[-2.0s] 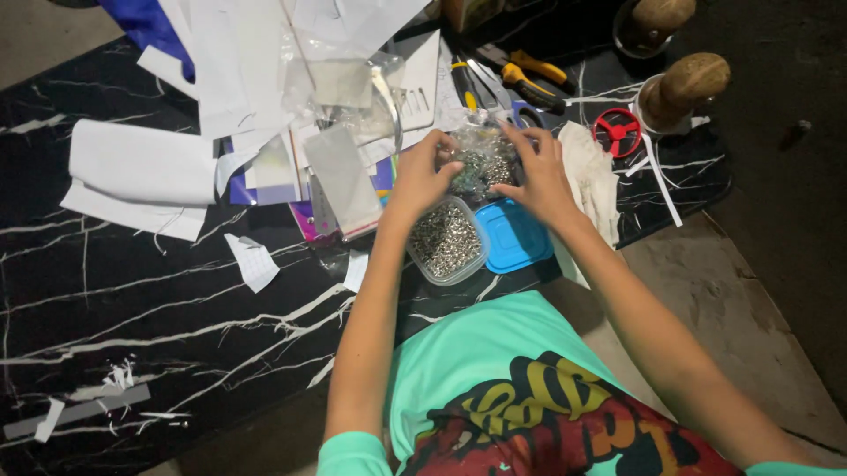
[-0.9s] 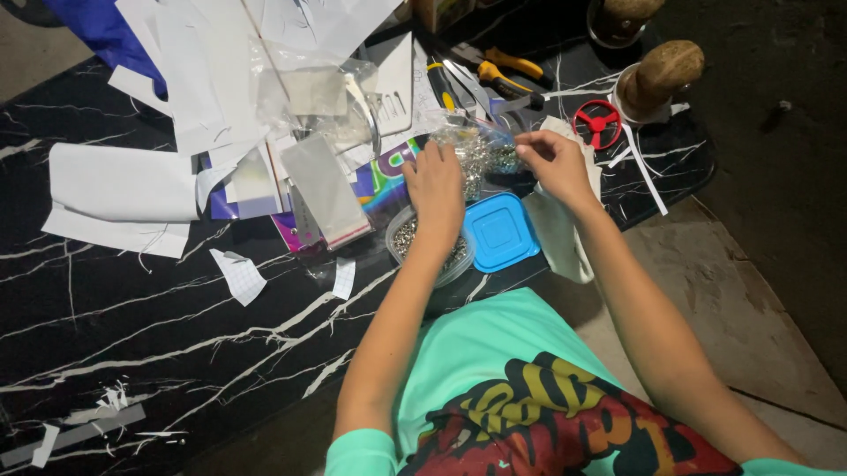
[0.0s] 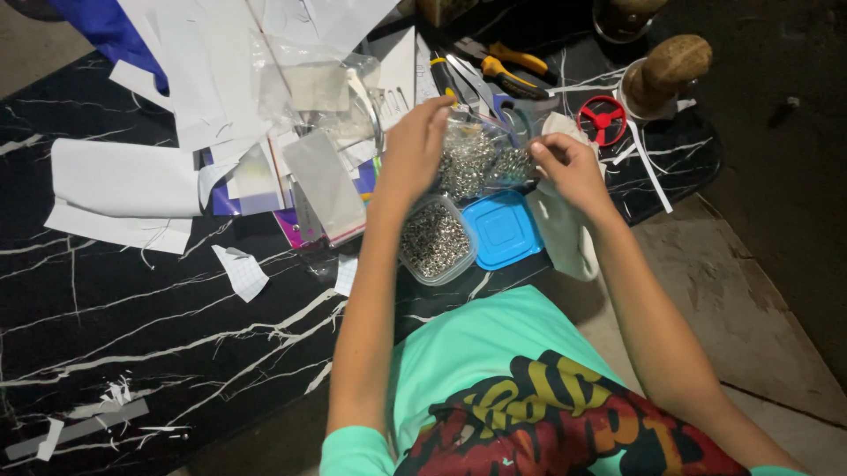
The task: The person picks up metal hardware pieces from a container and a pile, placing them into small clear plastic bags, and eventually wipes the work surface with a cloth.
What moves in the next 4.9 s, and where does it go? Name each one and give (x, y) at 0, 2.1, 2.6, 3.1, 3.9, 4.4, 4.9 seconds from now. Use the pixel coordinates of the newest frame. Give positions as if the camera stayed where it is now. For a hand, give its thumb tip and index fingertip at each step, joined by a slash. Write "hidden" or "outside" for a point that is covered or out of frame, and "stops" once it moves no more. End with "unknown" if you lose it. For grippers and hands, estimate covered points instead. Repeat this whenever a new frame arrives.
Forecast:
left hand: (444, 108)/(452, 99) (239, 307)/(219, 299) (278, 461)/(257, 464) (380, 260)/(366, 249) (406, 246)/(382, 244) (414, 237)/(408, 233) (419, 240)/(409, 234)
right hand: (535, 147)/(529, 150) (443, 202)/(441, 168) (411, 204)/(400, 175) (445, 239)/(438, 230) (435, 272)/(413, 244) (438, 255)/(420, 245) (428, 247)/(412, 236)

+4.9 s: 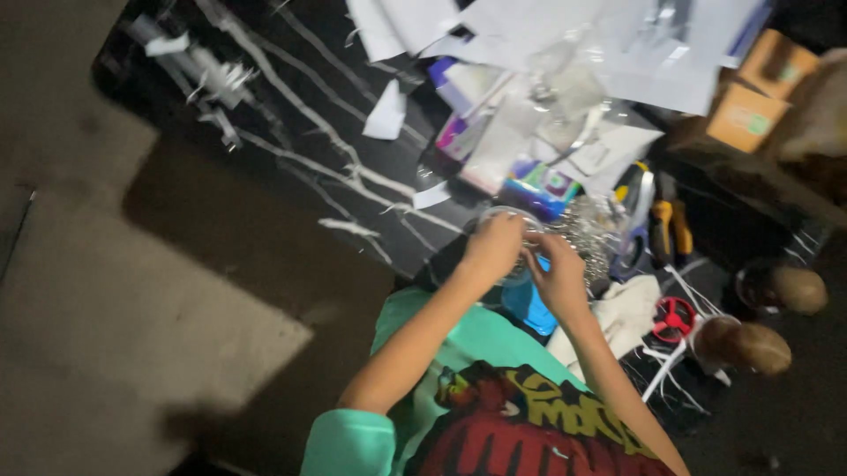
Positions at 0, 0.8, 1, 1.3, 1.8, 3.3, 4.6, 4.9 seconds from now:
left hand: (516, 241)/(515, 228) (483, 224)/(478, 223) (482, 238)/(478, 237) (485, 240)/(481, 238) (486, 237)/(482, 235) (481, 229)/(474, 229) (475, 223)/(469, 224) (474, 222)/(467, 223)
right hand: (526, 253)/(527, 234) (581, 261)/(587, 253) (577, 258)/(583, 251) (587, 272)/(593, 264) (652, 292)/(658, 285) (560, 185)/(562, 173) (529, 178)/(543, 166) (527, 179)/(540, 166)

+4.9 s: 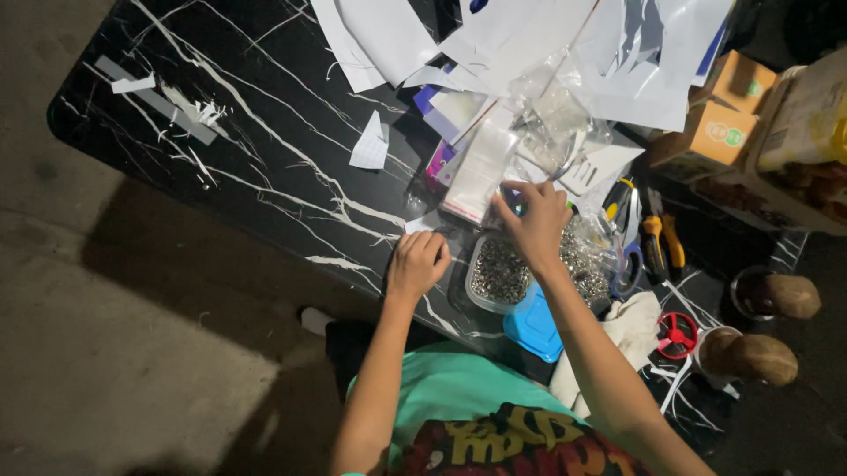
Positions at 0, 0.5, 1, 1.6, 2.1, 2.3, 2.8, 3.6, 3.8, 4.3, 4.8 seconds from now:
small clear plastic bag: hidden hidden hidden hidden (537, 239) (529, 228) (529, 230) (527, 226) (527, 224) (544, 239) (548, 222)
left hand: (446, 246)/(439, 247) (449, 247)/(444, 247) (463, 226)/(452, 208) (481, 208)/(467, 186) (474, 200)/(471, 182) (510, 203)/(508, 186) (531, 196)/(532, 191) (511, 199)/(501, 188) (510, 198)/(500, 183) (428, 200)/(427, 195) (406, 219)/(405, 212)
right hand: (496, 201)/(508, 187) (498, 200)/(510, 190) (499, 192)/(514, 191) (570, 205)/(572, 207) (573, 225)/(591, 204) (570, 229)/(593, 203) (560, 246)/(559, 235) (559, 248)/(552, 231) (561, 250)/(555, 230) (582, 253)/(579, 245) (583, 216)/(576, 213)

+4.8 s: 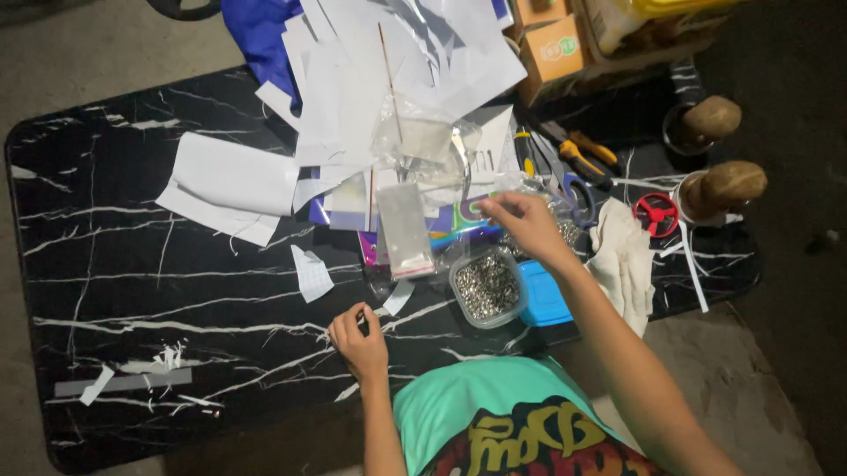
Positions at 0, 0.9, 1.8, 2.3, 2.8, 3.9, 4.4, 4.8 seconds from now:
small clear plastic bag: (466, 229) (459, 238) (478, 233) (463, 232) (457, 232) (489, 218) stops
left hand: (367, 309)/(362, 305) (434, 273)/(389, 243) (471, 234)/(469, 215) (455, 228)/(446, 200) (448, 228)/(435, 201) (510, 231)/(477, 187) (507, 227)/(478, 186) (513, 245)/(473, 174)
right hand: (485, 206)/(480, 205) (476, 211)/(471, 204) (493, 229)/(484, 215) (475, 218)/(472, 214) (470, 220)/(466, 213) (502, 202)/(495, 197) stops

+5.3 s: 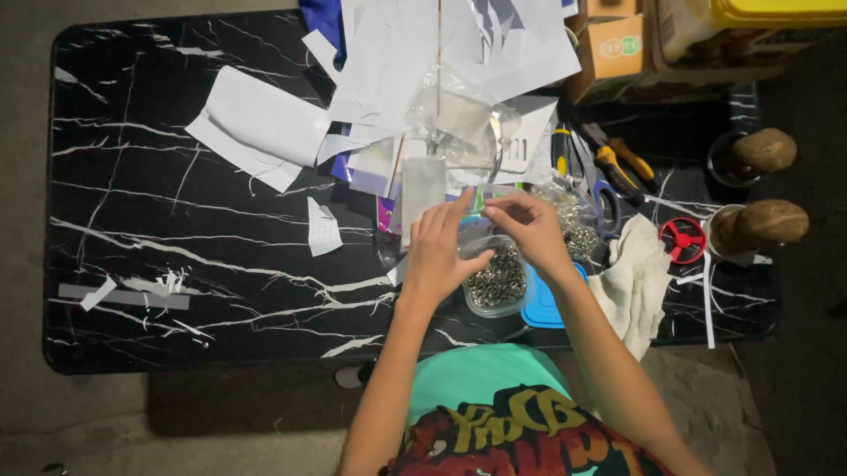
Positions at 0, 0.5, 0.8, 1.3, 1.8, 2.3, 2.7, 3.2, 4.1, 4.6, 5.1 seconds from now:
small clear plastic bag: (476, 225) (479, 226) (482, 224) (484, 225) (492, 223) (495, 226) (495, 224) (490, 231) (464, 225) (474, 234) (458, 242)
left hand: (488, 255)/(469, 187) (487, 253)/(469, 190) (487, 251)/(466, 190) (490, 250)/(472, 195) (498, 250)/(485, 194) (497, 249)/(488, 200) (498, 253)/(485, 200) (315, 383)/(294, 364) (350, 287)/(339, 271) (465, 209)/(460, 199) (449, 215)/(444, 207)
right hand: (492, 213)/(488, 205) (494, 213)/(491, 205) (499, 211)/(496, 205) (506, 213)/(503, 206) (513, 212)/(509, 204) (517, 216)/(514, 209) (528, 211)/(524, 205) (526, 211)/(521, 204) (485, 212)/(481, 205) (502, 242)/(505, 231) (495, 288)/(490, 270)

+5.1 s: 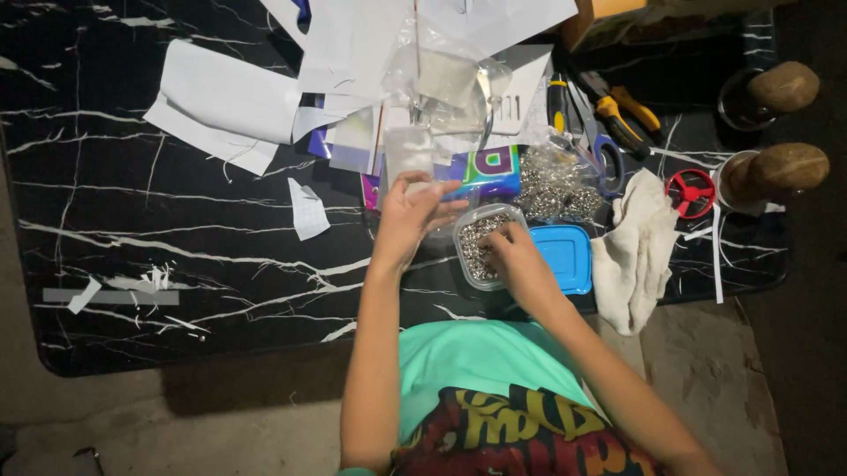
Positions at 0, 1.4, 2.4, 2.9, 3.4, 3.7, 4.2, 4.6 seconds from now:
small clear plastic bag: (447, 216) (457, 210) (467, 205) (465, 204) (466, 207) (466, 206) (459, 217) (418, 239)
left hand: (436, 187)/(431, 178) (471, 250)/(457, 205) (484, 226)/(463, 185) (466, 217)/(453, 184) (481, 236)/(454, 186) (479, 239)/(453, 184) (451, 231)/(446, 221) (389, 234)/(391, 233)
right hand: (490, 261)/(483, 243) (480, 207)/(484, 202) (498, 195)/(494, 179) (483, 205)/(484, 189) (485, 197)/(489, 192) (484, 197)/(489, 191) (473, 222)/(474, 187) (454, 242)/(451, 208)

